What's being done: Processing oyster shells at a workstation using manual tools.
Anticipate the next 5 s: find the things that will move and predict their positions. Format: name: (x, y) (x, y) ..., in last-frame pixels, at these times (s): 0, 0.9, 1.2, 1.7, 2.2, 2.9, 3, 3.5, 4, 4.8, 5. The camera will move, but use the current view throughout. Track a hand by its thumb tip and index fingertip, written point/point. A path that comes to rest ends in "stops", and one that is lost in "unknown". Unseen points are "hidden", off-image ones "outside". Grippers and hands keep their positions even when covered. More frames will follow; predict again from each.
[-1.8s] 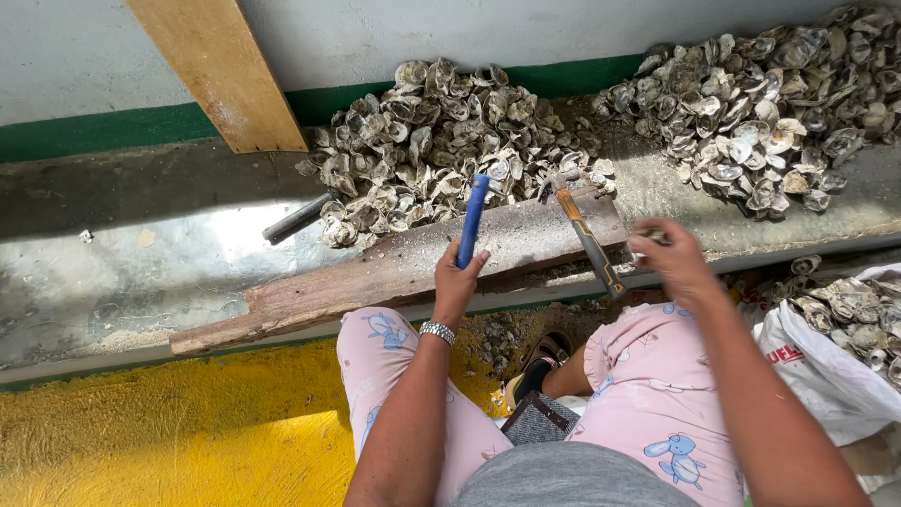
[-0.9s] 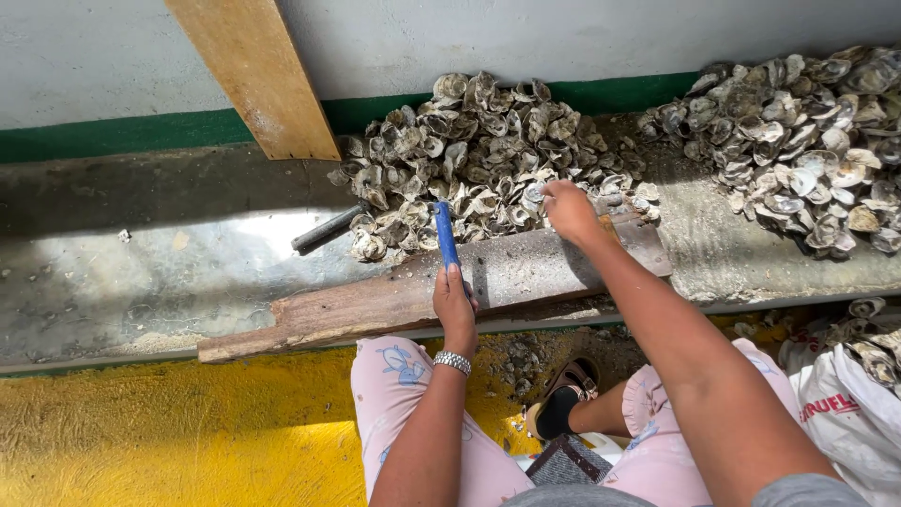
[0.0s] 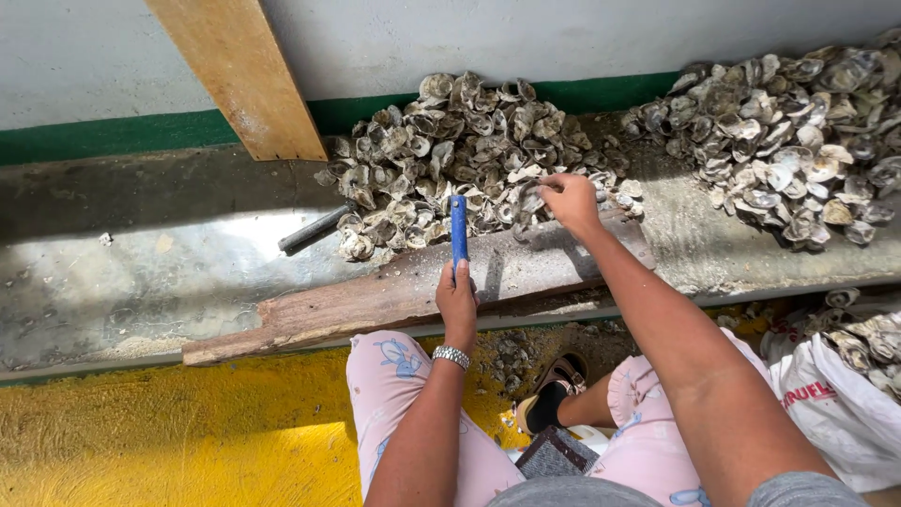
blue-handled punch tool: (459, 237) (482, 248) (490, 252) (453, 252) (449, 265) stops
claw hammer: (599, 233) (599, 233) (604, 253) (652, 263) (658, 280) (627, 291) (627, 292) (596, 301) (567, 290) (561, 277) (558, 283)
clustered oyster shell: (531, 199) (538, 254) (535, 250) (535, 250) (537, 248) (525, 248) (522, 249) (518, 261) (511, 259) (516, 263) (519, 269)
left hand: (461, 262)/(471, 269) (484, 273)/(478, 275) (487, 274)/(482, 280) (445, 272)/(422, 253) (556, 286)/(544, 258) (538, 289)/(539, 258) (534, 284)/(535, 254) (518, 273)/(512, 257) (503, 253)/(500, 260) stops
right hand: (539, 190)/(541, 184) (567, 270)/(551, 256) (594, 260)/(608, 246) (612, 252)/(620, 240) (612, 261)/(612, 269) (583, 270)/(585, 275) (584, 270)/(586, 275) (561, 281)/(566, 289) (543, 278)/(546, 280) (539, 270)/(545, 278) (541, 277)/(549, 287)

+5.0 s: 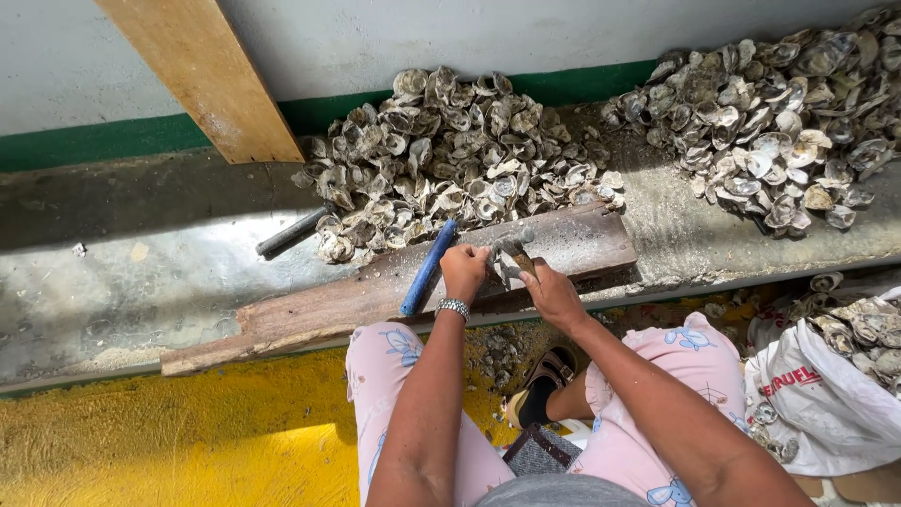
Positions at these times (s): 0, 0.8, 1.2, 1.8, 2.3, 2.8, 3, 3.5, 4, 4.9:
claw hammer: (532, 276) (533, 270) (530, 279) (531, 268) (527, 271) (541, 259) (539, 263) (546, 265) (550, 259) (529, 279)
clustered oyster shell: (500, 262) (501, 257) (501, 267) (502, 262) (498, 259) (497, 245) (496, 248) (490, 245) (487, 255) (493, 260)
left hand: (486, 243)/(479, 259) (487, 245)/(479, 259) (486, 246)/(479, 258) (486, 243)/(477, 257) (485, 247)/(479, 260) (484, 244)/(488, 248) (485, 248)/(485, 246) (490, 255)/(490, 250) (468, 251)/(464, 244) (484, 266)/(480, 265)
right hand: (521, 270)/(530, 279) (530, 264)/(535, 259) (520, 272)/(530, 266) (520, 270)/(527, 265) (524, 268)/(531, 257) (531, 253)/(533, 263) (528, 257)/(539, 269) (533, 260)/(536, 269) (543, 253)/(539, 259) (518, 267)/(524, 273)

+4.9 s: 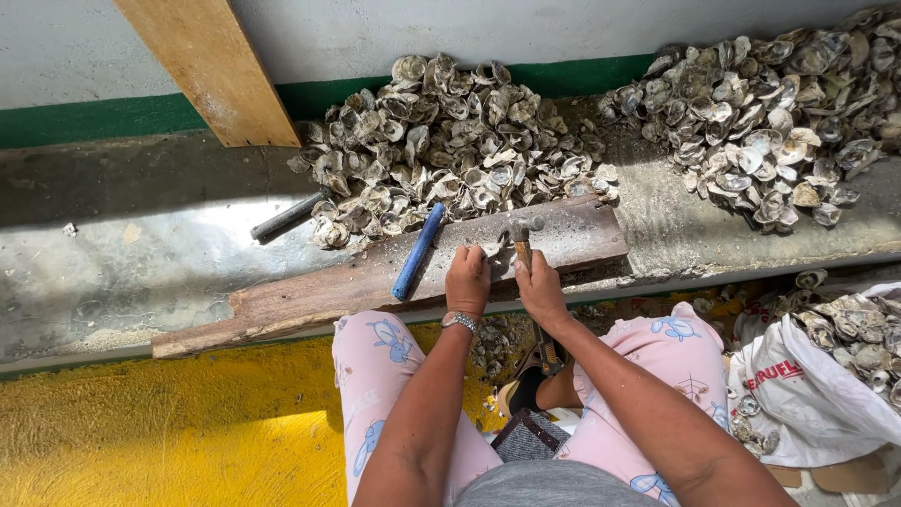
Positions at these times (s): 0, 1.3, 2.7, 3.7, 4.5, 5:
blue-handled punch tool: (418, 251) (418, 251) (472, 270) (486, 275) (490, 281) (482, 270)
claw hammer: (528, 272) (549, 261) (645, 418) (630, 415) (575, 363) (600, 313)
left hand: (483, 259)/(479, 258) (484, 245)/(469, 235) (465, 280)/(456, 267) (476, 288)/(466, 272) (483, 294)/(473, 277) (476, 282)/(470, 274)
right hand: (517, 260)/(523, 266) (550, 242)/(552, 256) (564, 288)/(571, 261) (549, 285)/(557, 256) (527, 268)/(531, 234) (553, 239)/(560, 209)

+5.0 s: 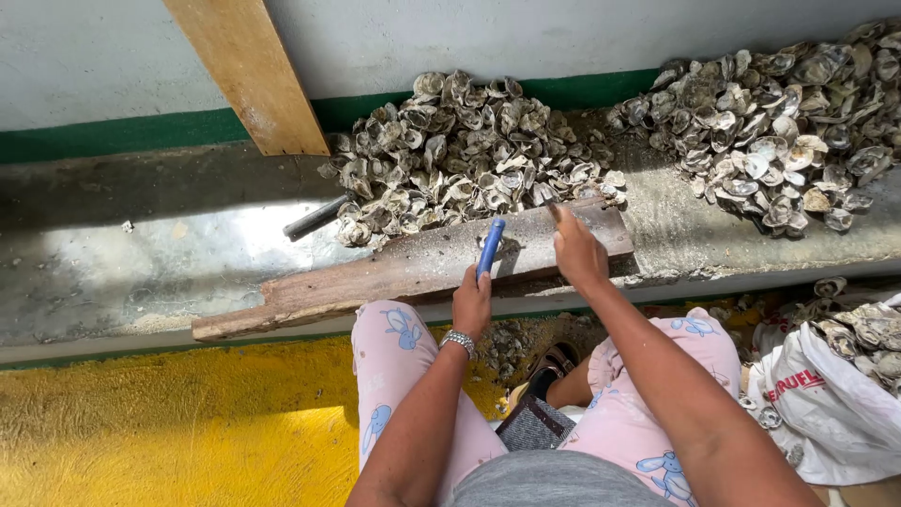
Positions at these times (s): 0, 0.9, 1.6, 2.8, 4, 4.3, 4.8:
blue-handled punch tool: (489, 252) (510, 247) (516, 250) (397, 239) (439, 214) (483, 237) (488, 251)
claw hammer: (567, 234) (546, 209) (546, 209) (546, 209) (546, 209) (546, 209) (580, 258)
clustered oyster shell: (490, 244) (543, 221) (568, 237) hidden hidden hidden hidden
pale oyster shell: hidden hidden hidden hidden (515, 217) (511, 242) (511, 242)
left hand: (485, 272)/(480, 266) (509, 268)/(502, 255) (507, 274)/(502, 254) (405, 248)/(418, 258) (446, 236)/(451, 249) (478, 255)/(479, 272) (481, 267)/(475, 273)
right hand: (557, 234)/(564, 207) (549, 223)/(552, 212) (564, 231)/(565, 228) (574, 228)/(569, 224) (528, 213)/(522, 203) (540, 238)/(541, 222) (571, 262)/(580, 267)

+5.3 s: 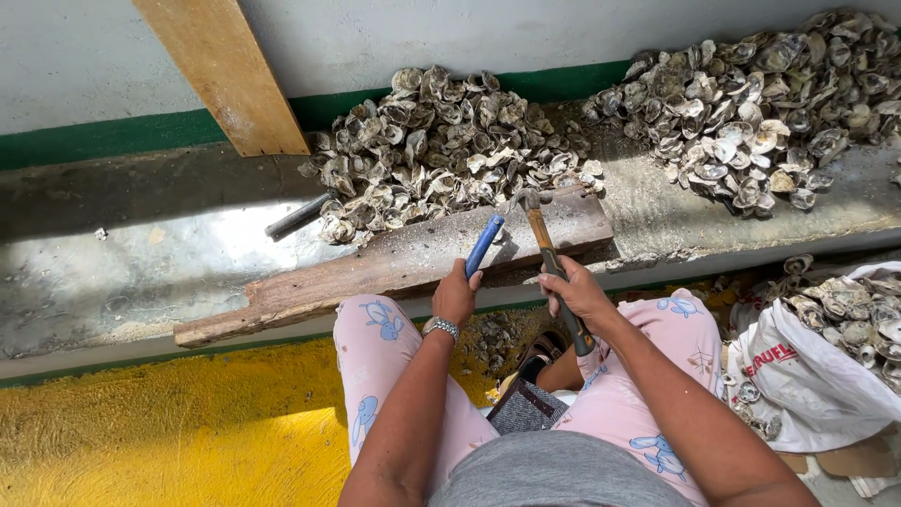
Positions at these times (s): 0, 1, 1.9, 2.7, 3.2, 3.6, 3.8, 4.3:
claw hammer: (553, 265) (543, 260) (560, 231) (544, 259) (555, 257) (569, 239) (565, 234) (558, 233)
pale oyster shell: (497, 232) (497, 232) (497, 232) (497, 232) (497, 232) (497, 232) (501, 225) (529, 244)
right hand: (540, 275)/(543, 274) (536, 269)/(533, 274) (555, 242)/(559, 239) (541, 271)/(545, 275) (547, 272)/(549, 274) (560, 240)/(571, 241) (557, 241)/(569, 233) (530, 239)/(533, 235)

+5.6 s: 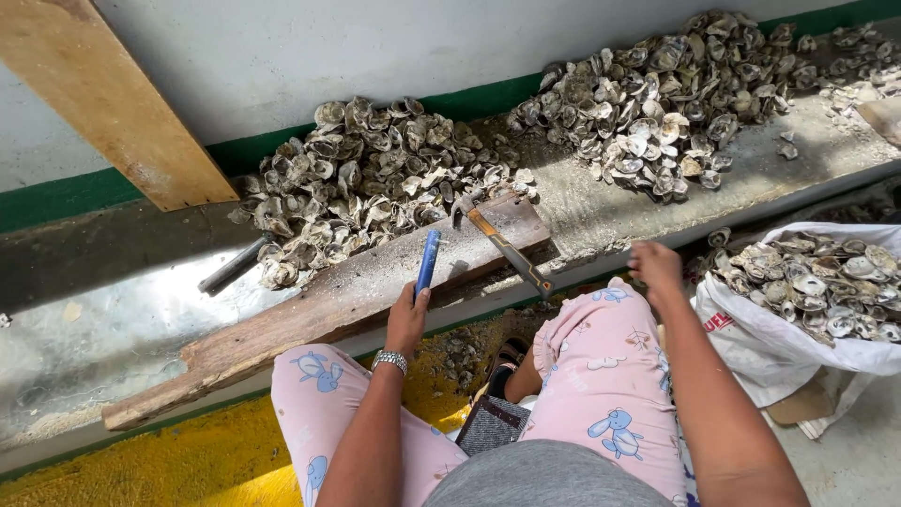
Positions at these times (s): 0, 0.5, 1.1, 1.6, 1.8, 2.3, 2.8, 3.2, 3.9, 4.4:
blue-handled punch tool: (427, 266) (416, 284) (415, 284) (418, 284) (413, 287) (401, 269) (303, 323) (287, 330) (266, 288) (276, 291)
claw hammer: (504, 248) (505, 245) (465, 278) (472, 270) (463, 278) (474, 259) (595, 225) stops
weathered wooden plank: (345, 301) (345, 301) (345, 301) (345, 301) (345, 301) (345, 301) (345, 301) (353, 285) (335, 284) (322, 291)
left hand: (426, 289)/(422, 288) (425, 307)/(415, 309) (423, 305)/(419, 313) (426, 306)/(420, 313) (422, 310)/(417, 317) (413, 291)/(407, 300) (345, 321)/(336, 324) (322, 324)/(311, 321) (306, 296)/(295, 293) (308, 296)/(292, 301)
right hand: (636, 247)/(633, 243) (507, 262)/(515, 249) (469, 286)/(479, 296) (474, 282)/(481, 285) (469, 289)/(483, 296) (481, 276)/(488, 278) (579, 237)/(595, 237) (538, 224)/(549, 234) (553, 220)/(553, 233) (552, 229)/(551, 241)

